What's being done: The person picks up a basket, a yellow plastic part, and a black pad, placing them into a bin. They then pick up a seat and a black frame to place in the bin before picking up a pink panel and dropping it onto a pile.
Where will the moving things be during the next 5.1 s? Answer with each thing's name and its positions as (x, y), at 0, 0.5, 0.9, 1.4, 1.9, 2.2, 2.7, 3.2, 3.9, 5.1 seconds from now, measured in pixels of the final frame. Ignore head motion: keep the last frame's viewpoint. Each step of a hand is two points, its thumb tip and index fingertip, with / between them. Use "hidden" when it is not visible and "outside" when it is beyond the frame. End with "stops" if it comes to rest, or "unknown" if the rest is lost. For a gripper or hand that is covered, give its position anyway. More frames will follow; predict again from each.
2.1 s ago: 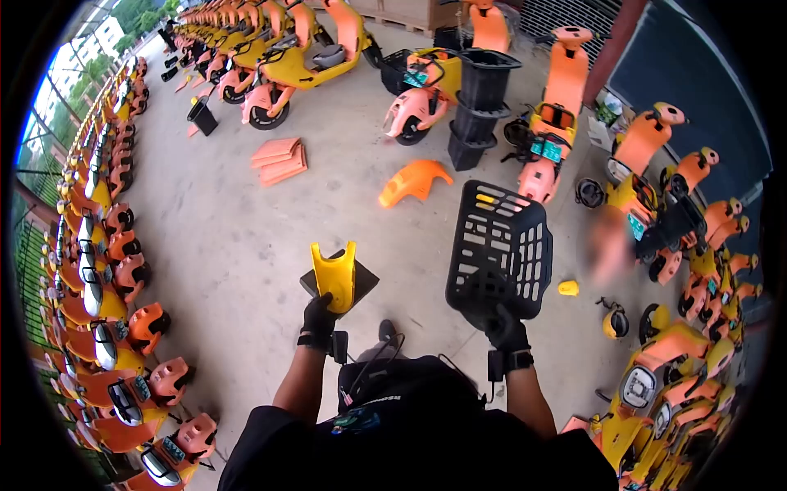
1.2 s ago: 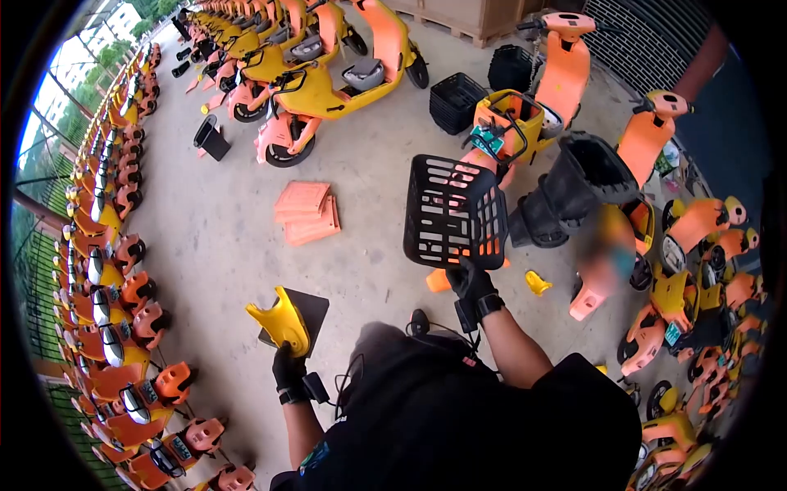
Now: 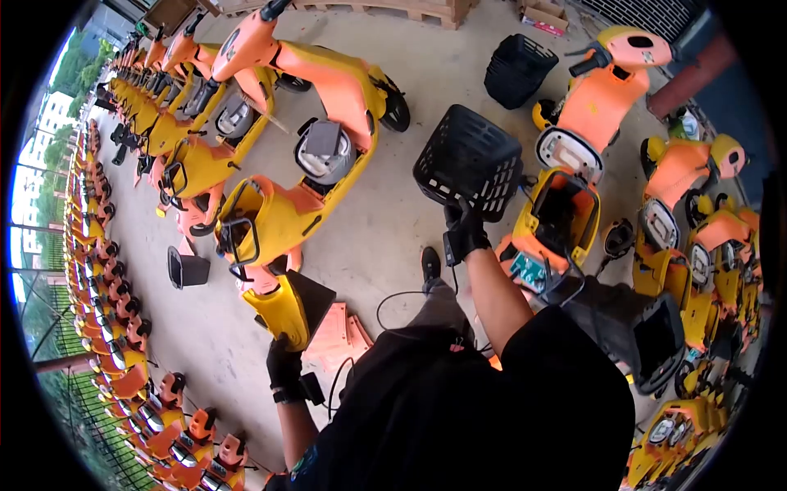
yellow plastic cover: (279, 312) (288, 237) (346, 186) (379, 250) (452, 330) (481, 344) (476, 336) (524, 288) (553, 290) (563, 310)
black square pad: (309, 306) (323, 226) (385, 184) (425, 250) (477, 365) (529, 426) (531, 421) (604, 423) (667, 360) hidden
left hand: (279, 331)/(286, 325) (284, 258)/(293, 261) (327, 199)/(339, 193) (356, 256)/(370, 250) (429, 327)/(441, 327) (459, 346)/(470, 340) (455, 345)/(459, 340) (507, 291)/(510, 289) (545, 288)/(543, 289) (556, 307)/(555, 308)
right hand: (463, 193)/(458, 193) (436, 197)/(432, 206) (411, 209)/(414, 199) (421, 288)/(433, 271) (464, 385)/(479, 376) (507, 443)/(507, 441) (510, 439)/(512, 435) (568, 441)/(569, 439) (657, 390)/(657, 388) (572, 429)/(575, 428)

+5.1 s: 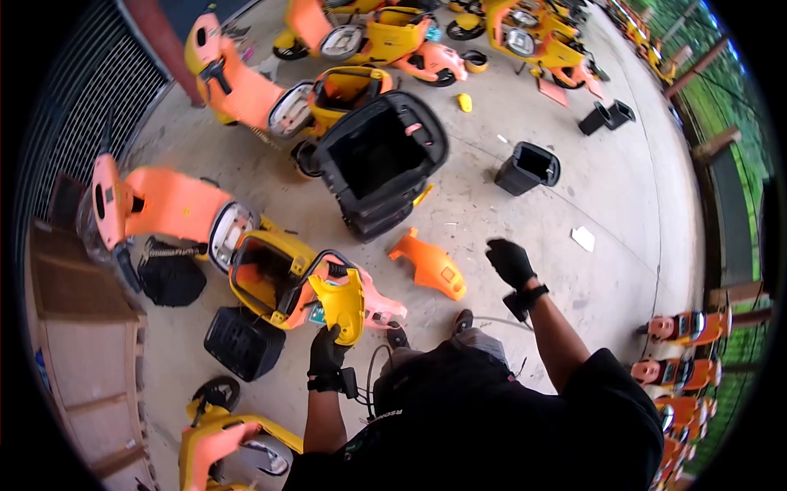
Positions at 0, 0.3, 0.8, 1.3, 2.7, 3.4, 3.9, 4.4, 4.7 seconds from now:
yellow plastic cover: (341, 306) (418, 266) (462, 223) (468, 203) (459, 188) (494, 107) (518, 62) (501, 42) (479, 50)
yellow plastic cover: (423, 194) (423, 194) (423, 194) (423, 194) (433, 189) (486, 89) hidden hidden hidden
left hand: (335, 322)/(340, 314) (404, 279)/(410, 282) (465, 238)/(466, 240) (465, 209)/(465, 211) (460, 185)/(457, 194) (482, 103)/(479, 107) (509, 59)/(506, 66) (495, 46)/(491, 49) (477, 46)/(473, 50)
right hand: (491, 250)/(491, 242) (550, 281)/(551, 276) (584, 234)/(582, 231) (556, 176)/(553, 175) (441, 183)/(440, 184) (519, 90)/(514, 89) (538, 63)/(533, 59) (520, 41)/(518, 38) (511, 51)/(511, 53)

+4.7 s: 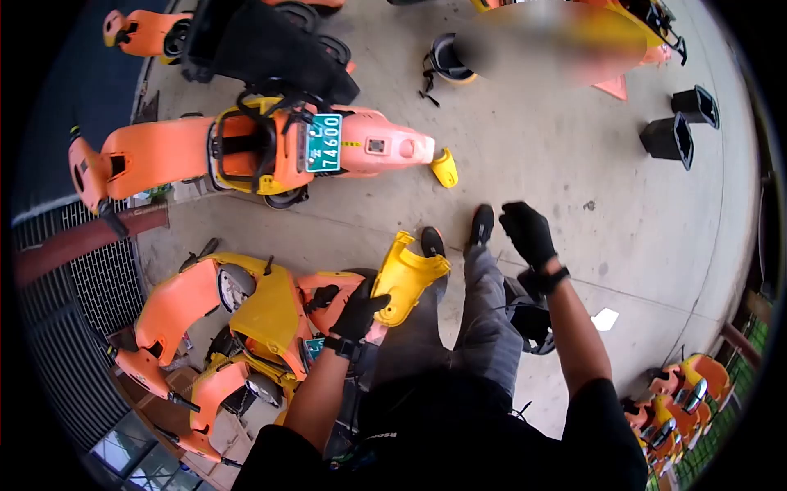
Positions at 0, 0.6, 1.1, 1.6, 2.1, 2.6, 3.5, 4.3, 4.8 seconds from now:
yellow plastic cover: (405, 280) (398, 274) (412, 248) (457, 242) (601, 160) (548, 48) (342, 300) (319, 239) (260, 206)
yellow plastic cover: (444, 168) (446, 156) (452, 184) (497, 216) hidden hidden hidden hidden hidden
stack of black bins: (264, 49) (264, 49) (264, 49) (264, 49) (264, 49) (264, 49) (264, 49) (284, 84) (296, 78)
left hand: (391, 295)/(392, 277) (397, 278)/(391, 277) (401, 256)/(397, 247) (424, 253)/(427, 209) (582, 169)/(578, 140) (545, 78)/(517, 38) (350, 300)/(350, 291) (323, 227)/(340, 239) (262, 201)/(266, 210)
right hand: (503, 214)/(504, 208) (430, 164)/(431, 157) (463, 182)/(454, 167) (510, 229)/(509, 184) (644, 212)/(648, 120) (557, 70)/(536, 53) outside (326, 40)/(328, 44) (343, 45)/(352, 49)

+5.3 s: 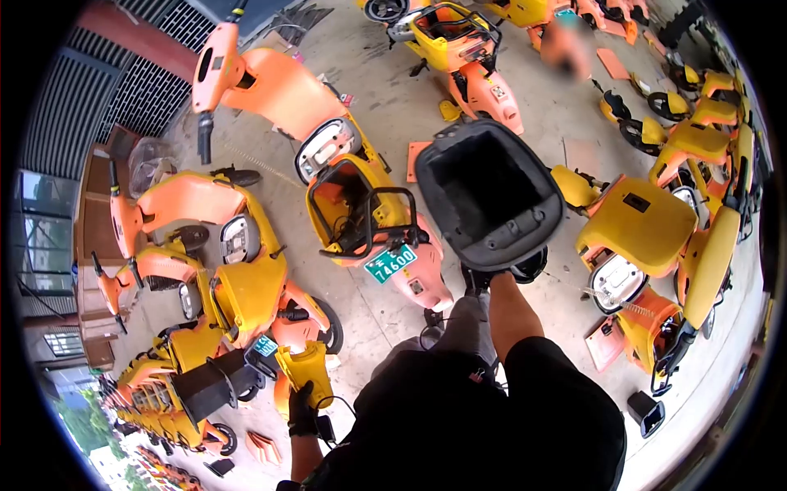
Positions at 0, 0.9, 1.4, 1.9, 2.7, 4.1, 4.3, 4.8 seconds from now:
yellow plastic cover: (305, 373) (345, 348) (390, 374) (461, 372) (453, 373) (441, 383) (449, 381) (494, 376)
stack of black bins: (489, 196) (536, 383) (538, 460) outside outside outside stops
left hand: (312, 380)/(307, 366) (348, 371)/(351, 361) (398, 406)/(400, 397) (468, 411)/(470, 399) (457, 412)/(457, 400) (453, 420)/(453, 404) (456, 419)/(457, 405) (507, 414)/(507, 403)
right hand: (482, 232)/(482, 238) (528, 404)/(519, 404) (512, 468)/(502, 464) (499, 481)/(497, 471) (508, 480)/(509, 475) (503, 488)/(505, 490) stops

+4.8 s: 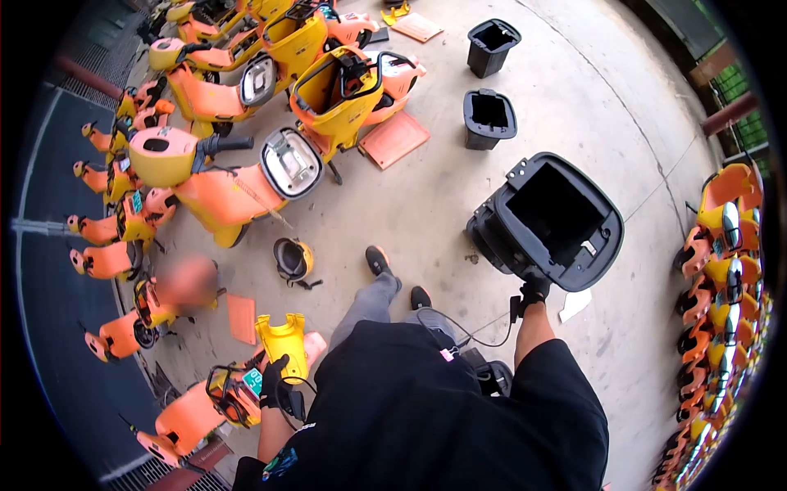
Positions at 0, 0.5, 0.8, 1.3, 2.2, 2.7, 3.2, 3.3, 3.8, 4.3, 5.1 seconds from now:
yellow plastic cover: (283, 345) (309, 225) (332, 185) (312, 149) (391, 55) (471, 36) (514, 41) (515, 42) (487, 45) stops
stack of black bins: (546, 223) (521, 278) stops
left hand: (286, 349)/(290, 342) (298, 211)/(305, 203) (314, 150)/(320, 142) (320, 95)/(324, 97) outside/(406, 4) outside outside outside (405, 22)/(404, 22) (409, 23)/(411, 24) (382, 10)/(381, 11)
right hand: (531, 270)/(539, 268) (518, 284)/(514, 293) (461, 242)/(462, 248) (473, 140)/(473, 149) (514, 83)/(515, 84) outside outside outside (525, 40)/(528, 46) (498, 12)/(500, 14) outside

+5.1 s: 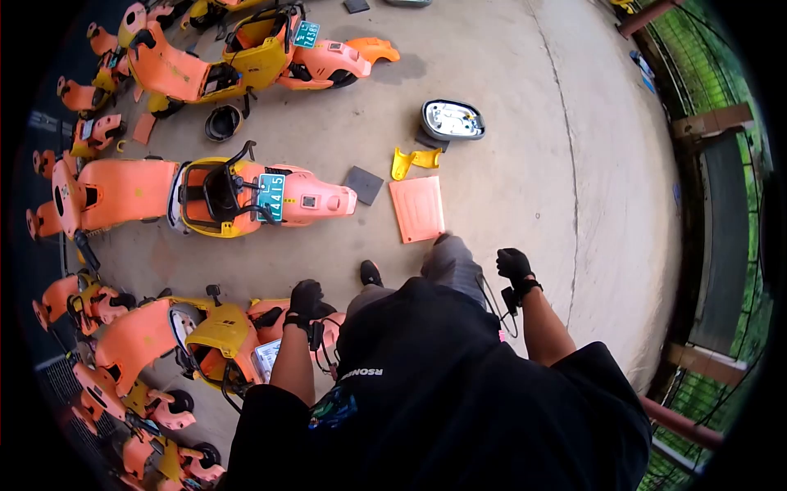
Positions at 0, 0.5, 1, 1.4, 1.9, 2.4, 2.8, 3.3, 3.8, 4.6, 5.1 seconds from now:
grey scooter seat: (453, 120) (453, 120) (448, 121) (450, 119) (413, 109) (331, 118) (205, 132) (143, 165) (141, 182) (166, 205) (179, 197)
left hand: (318, 290)/(316, 292) (388, 262)/(387, 263) (446, 188)/(446, 189) (465, 189)/(464, 190) (464, 194)/(462, 193) (431, 247)/(425, 248) (371, 297)/(371, 295) (361, 327)/(363, 328) (390, 349)/(395, 353) (336, 381)/(339, 383) (317, 398)/(325, 395)
right hand: (499, 248)/(497, 251) (477, 112)/(478, 116) (455, 138)/(455, 130) (451, 133)/(450, 130) (422, 102)/(421, 100) (343, 94)/(332, 84) (213, 114)/(196, 110) (133, 156)/(119, 154) (132, 166)/(119, 166) (145, 190)/(137, 192) (177, 206)/(177, 204)

